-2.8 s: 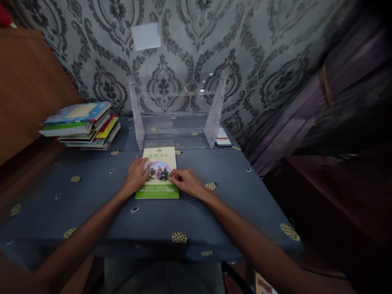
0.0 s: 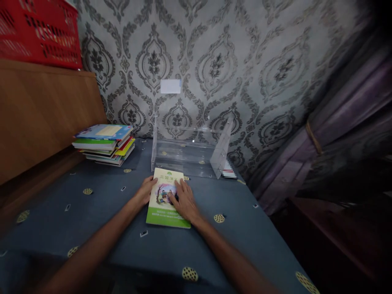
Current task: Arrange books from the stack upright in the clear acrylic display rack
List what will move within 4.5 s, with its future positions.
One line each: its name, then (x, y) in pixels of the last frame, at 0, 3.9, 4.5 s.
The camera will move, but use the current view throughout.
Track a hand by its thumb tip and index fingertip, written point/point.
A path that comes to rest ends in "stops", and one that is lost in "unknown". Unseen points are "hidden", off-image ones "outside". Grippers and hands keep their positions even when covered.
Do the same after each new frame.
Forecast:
right hand: (169, 194)/(174, 182) (182, 201)/(179, 197) (182, 198)/(179, 196)

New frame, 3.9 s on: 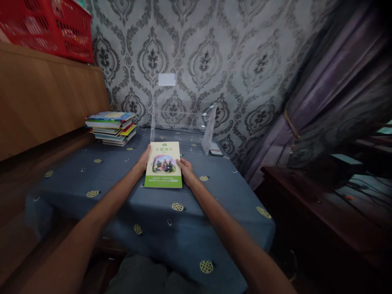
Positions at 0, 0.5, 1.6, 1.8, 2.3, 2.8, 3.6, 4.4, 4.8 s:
cream and green paperback book: (164, 164) (164, 164) (164, 164) (165, 164) (167, 157) (170, 158) (169, 160) stops
left hand: (152, 145)/(162, 145) (151, 145)/(162, 147) (153, 144)/(166, 149) (152, 144)/(166, 149) (164, 149)/(165, 148) (166, 152)/(168, 153) (164, 154)/(166, 153) stops
right hand: (174, 160)/(173, 161) (175, 158)/(173, 161) (177, 157)/(173, 161) (177, 157)/(174, 160) (175, 144)/(174, 146) (178, 147)/(176, 148) (177, 148)/(175, 150) stops

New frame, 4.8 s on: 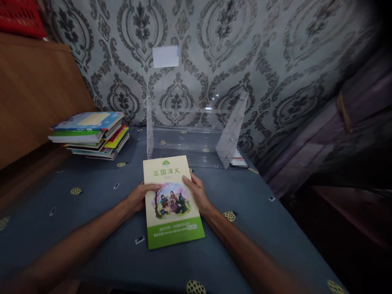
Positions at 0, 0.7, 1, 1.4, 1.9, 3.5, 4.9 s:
cream and green paperback book: (171, 198) (173, 197) (181, 182) (183, 172) (185, 175) (240, 50) (225, 76)
left hand: (162, 188)/(168, 178) (166, 185)/(168, 176) (176, 190)/(177, 179) (179, 178)/(178, 167) (168, 177)/(171, 171) (214, 61)/(212, 47) (206, 86)/(209, 75)
right hand: (181, 177)/(177, 173) (181, 180)/(180, 173) (190, 169)/(189, 161) (197, 166)/(194, 153) (201, 177)/(191, 169) unknown

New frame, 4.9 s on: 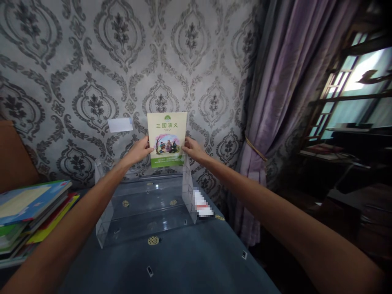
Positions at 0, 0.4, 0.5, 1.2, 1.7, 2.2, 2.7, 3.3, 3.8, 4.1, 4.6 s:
blue fairy tale book: (29, 201) (29, 201) (29, 201) (29, 201) (29, 201) (29, 201) (29, 201) (11, 206) (2, 224) (3, 227) (2, 252)
left hand: (154, 149)/(156, 140) (154, 149)/(157, 138) (154, 149)/(158, 138) (155, 140)/(157, 137) (154, 138)/(156, 138) (150, 142)/(149, 140) (90, 202)/(92, 189) (29, 217)/(31, 203) (6, 248)/(18, 226) outside/(13, 221) outside/(10, 251)

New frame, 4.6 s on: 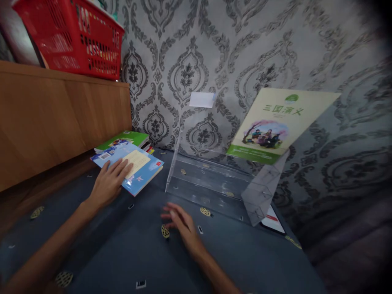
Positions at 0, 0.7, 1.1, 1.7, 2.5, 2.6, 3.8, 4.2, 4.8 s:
blue fairy tale book: (129, 164) (148, 217) (182, 199) (187, 249) stops
left hand: (118, 179)/(132, 165) (144, 226)/(152, 223) (176, 197)/(167, 197) (174, 199)/(175, 205) (171, 212)/(174, 205) (172, 212)/(175, 207) (174, 217)/(176, 207) (172, 211)/(175, 206) (169, 209)/(175, 204)
right hand: (171, 209)/(166, 203) (187, 202)/(175, 205) (188, 215)/(181, 209) (210, 218)/(202, 215) (209, 231)/(207, 227) (202, 222)/(200, 212) (197, 220)/(197, 207) (197, 222)/(196, 210) (155, 273)/(154, 245)

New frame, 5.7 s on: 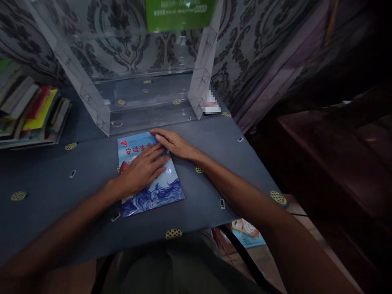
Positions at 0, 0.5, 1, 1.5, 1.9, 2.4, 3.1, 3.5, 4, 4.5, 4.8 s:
blue fairy tale book: (148, 171) (148, 171) (148, 171) (148, 171) (148, 171) (148, 171) (148, 171) (147, 176) (147, 180) stops
left hand: (165, 168)/(171, 158) (170, 202)/(182, 196) (142, 171)/(152, 161) (143, 172)/(149, 159) (138, 167)/(144, 155) (178, 206)/(178, 175) (163, 145)/(159, 131) (158, 131)/(153, 129) (151, 124)/(148, 136) (168, 147)/(155, 139) (159, 145)/(151, 140)
right hand: (156, 137)/(147, 133) (154, 141)/(146, 136) (114, 211)/(94, 207) (162, 180)/(156, 161) (157, 176)/(152, 158) (165, 128)/(159, 125) (169, 130)/(162, 129) (168, 131)/(161, 131) (166, 133)/(159, 131) (167, 126)/(162, 137) (165, 131)/(157, 140)

